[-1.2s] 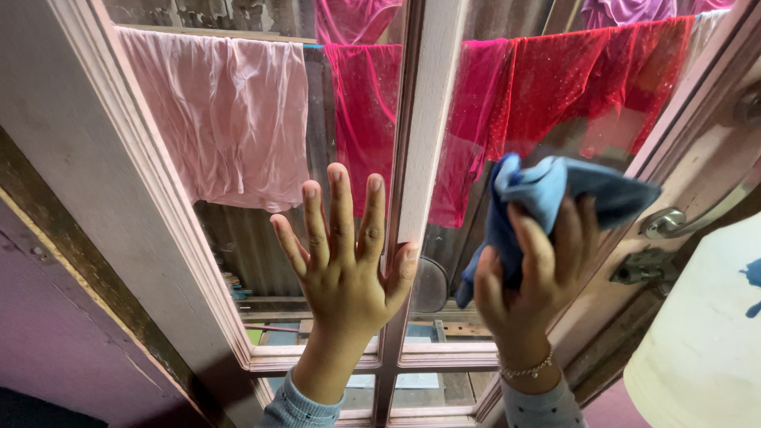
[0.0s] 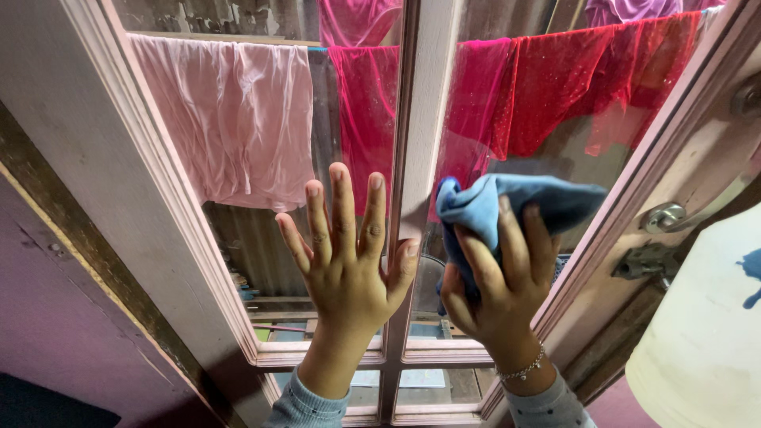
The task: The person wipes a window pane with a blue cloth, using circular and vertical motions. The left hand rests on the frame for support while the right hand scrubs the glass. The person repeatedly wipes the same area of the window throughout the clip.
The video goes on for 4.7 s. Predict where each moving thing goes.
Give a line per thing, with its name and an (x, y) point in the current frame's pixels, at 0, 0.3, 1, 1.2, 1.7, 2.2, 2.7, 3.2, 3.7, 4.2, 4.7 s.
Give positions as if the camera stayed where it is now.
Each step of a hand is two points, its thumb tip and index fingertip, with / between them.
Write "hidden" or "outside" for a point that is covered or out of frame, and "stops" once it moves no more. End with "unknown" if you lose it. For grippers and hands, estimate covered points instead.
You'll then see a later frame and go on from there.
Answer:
blue cloth: (499, 214) (529, 236) (481, 250) (498, 273) (561, 139) (493, 255) (560, 179) (514, 236) (559, 152) (502, 259) (528, 154)
right hand: (455, 265)/(465, 230) (482, 275)/(499, 243) (438, 294)/(445, 270) (451, 309)/(462, 282) (479, 204)/(516, 155) (440, 297)/(453, 269) (494, 224)/(531, 181) (452, 277)/(480, 247) (481, 215)/(521, 168) (447, 296)/(470, 267) (453, 224)/(490, 172)

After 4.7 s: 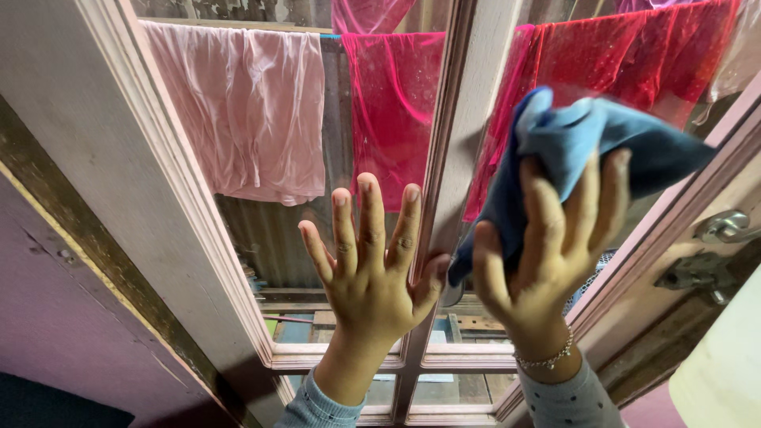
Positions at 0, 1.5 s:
blue cloth: (577, 155) (543, 273)
right hand: (488, 230)/(531, 174) (486, 305)/(517, 274)

